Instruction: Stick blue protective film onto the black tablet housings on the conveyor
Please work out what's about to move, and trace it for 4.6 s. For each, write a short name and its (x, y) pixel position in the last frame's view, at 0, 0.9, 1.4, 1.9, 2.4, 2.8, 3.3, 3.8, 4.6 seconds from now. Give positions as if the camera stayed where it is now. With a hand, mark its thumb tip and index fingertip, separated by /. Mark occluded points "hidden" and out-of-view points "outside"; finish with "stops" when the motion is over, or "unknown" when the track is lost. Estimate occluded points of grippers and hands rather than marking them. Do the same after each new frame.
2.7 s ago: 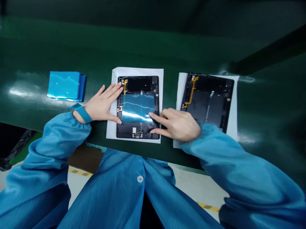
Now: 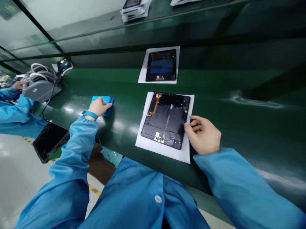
blue protective film: (101, 105) (155, 124) (150, 125) (132, 130) (116, 135) (143, 132) (161, 133) (177, 117) (174, 120)
pale blue backing sheet: hidden hidden (154, 134) (98, 161) hidden hidden hidden hidden hidden
left hand: (113, 105)/(107, 105) (156, 131)/(154, 133) (144, 132)/(140, 134) unknown
right hand: (188, 125)/(189, 118) (149, 130)/(154, 124) (157, 132)/(157, 131) (107, 159)/(107, 160) (115, 160)/(121, 152) (154, 148)/(151, 148) (178, 135)/(176, 133) (188, 115)/(192, 118) (182, 121)/(188, 122)

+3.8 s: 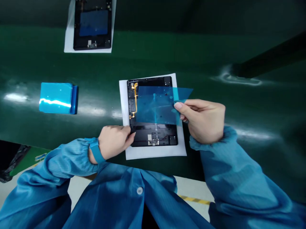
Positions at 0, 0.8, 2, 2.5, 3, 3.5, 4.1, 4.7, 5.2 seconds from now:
blue protective film: (160, 106) (156, 111) (158, 114) (158, 114) (158, 114) (157, 114) (154, 113) stops
left hand: (133, 130)/(125, 132) (135, 110)/(132, 109) (134, 130)/(134, 130) (134, 130)/(134, 129) (134, 130)/(134, 129) (134, 130)/(134, 129) (139, 122)/(142, 118) (142, 118)/(166, 111) (138, 116)/(140, 92)
right hand: (173, 104)/(177, 106) (166, 111)/(173, 112) (169, 115)/(173, 115) (169, 115)/(174, 115) (168, 115)/(173, 115) (167, 115)/(173, 114) (164, 114)/(168, 108) (185, 109)/(185, 105) (180, 110)/(175, 107)

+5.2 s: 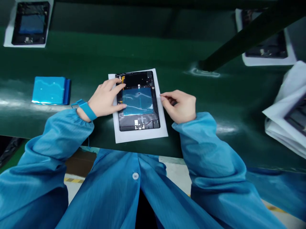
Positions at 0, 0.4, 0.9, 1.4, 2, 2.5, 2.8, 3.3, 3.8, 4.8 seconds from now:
black tablet housing on white sheet: (138, 101) (138, 101) (138, 101) (138, 101) (138, 101) (138, 101) (138, 101) (139, 100) (136, 108) (117, 16)
blue protective film: (138, 102) (138, 102) (138, 102) (138, 102) (138, 102) (138, 102) (138, 102) (140, 101) (136, 107) (117, 15)
left hand: (126, 106)/(128, 85) (126, 122)/(123, 88) (126, 123)/(123, 89) (125, 122)/(122, 89) (125, 122)/(123, 88) (125, 124)/(123, 88) (124, 124)/(123, 88) (132, 76)/(126, 69) (127, 78)/(126, 79) (103, 74)/(102, 70)
right hand: (161, 98)/(157, 97) (130, 114)/(129, 101) (126, 121)/(127, 103) (128, 133)/(130, 113) (130, 137)/(128, 119) (147, 108)/(146, 93) (153, 127)/(149, 112) (165, 107)/(161, 103) (157, 112)/(160, 105) (141, 36)/(143, 42)

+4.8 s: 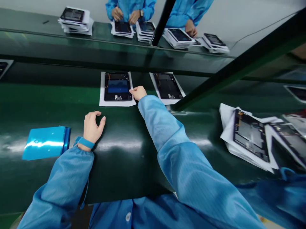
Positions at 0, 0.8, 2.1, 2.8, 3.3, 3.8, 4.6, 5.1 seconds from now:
black tablet housing on white sheet: (118, 87) (83, 103) stops
black tablet housing on white sheet: (167, 86) (162, 84) (145, 137) (140, 138) stops
blue protective film: (118, 87) (81, 100) stops
blue protective film: hidden hidden hidden (52, 139) (101, 152) (122, 165) (73, 159) (122, 164)
pale blue backing sheet: hidden hidden hidden hidden hidden (128, 161) (72, 228) hidden
left hand: (103, 118)/(101, 115) (107, 119)/(104, 115) (134, 146)/(134, 145) (66, 137)/(56, 139) (97, 154)/(87, 156) (128, 171)/(113, 166) (57, 169)/(47, 169) (133, 185)/(132, 178)
right hand: (129, 89)/(131, 92) (163, 98)/(160, 98) (161, 140)/(160, 132) (154, 141)/(156, 127) (128, 176)/(127, 156) (132, 170)/(133, 162) outside (135, 177)/(132, 182)

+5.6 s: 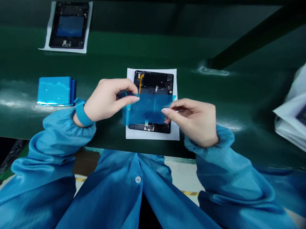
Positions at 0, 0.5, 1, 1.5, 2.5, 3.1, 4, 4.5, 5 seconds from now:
blue protective film: (149, 109) (156, 95) (154, 100) (153, 104) (153, 104) (152, 104) (151, 104) (148, 101) (154, 104)
left hand: (138, 98)/(136, 97) (131, 118)/(124, 122) (134, 121)/(130, 120) (130, 122)/(130, 122) (130, 122)/(130, 119) (129, 122)/(130, 118) (129, 122)/(130, 118) (131, 112)/(133, 108) (150, 108)/(167, 106)
right hand: (159, 111)/(165, 110) (169, 95)/(172, 98) (165, 99)/(169, 100) (161, 103)/(166, 103) (162, 104)/(166, 102) (163, 104)/(166, 102) (161, 104)/(164, 101) (160, 100)/(165, 97) (174, 91)/(175, 96)

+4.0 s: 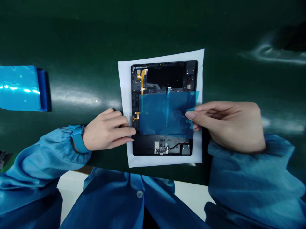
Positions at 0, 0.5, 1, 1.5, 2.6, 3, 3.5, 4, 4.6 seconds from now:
black tablet housing on white sheet: (163, 109) (163, 109) (163, 109) (163, 109) (163, 109) (163, 109) (151, 110) (156, 107) outside
blue protective film: (167, 113) (167, 114) (175, 121) (175, 121) (175, 121) (175, 121) (158, 112) (165, 111) outside
left hand: (132, 138)/(133, 131) (138, 128)/(140, 121) (164, 118)/(190, 115) (147, 136)/(148, 82) (145, 138)/(145, 79) (142, 134)/(142, 80) (153, 55)/(143, 49) (155, 32)/(143, 38) (68, 32)/(50, 8)
right hand: (184, 116)/(188, 112) (185, 113)/(192, 105) (213, 101)/(206, 105) (151, 124)/(148, 98) (185, 117)/(185, 89) (182, 153)/(178, 129) (175, 109)/(180, 85) (189, 110)/(204, 87) outside/(177, 12)

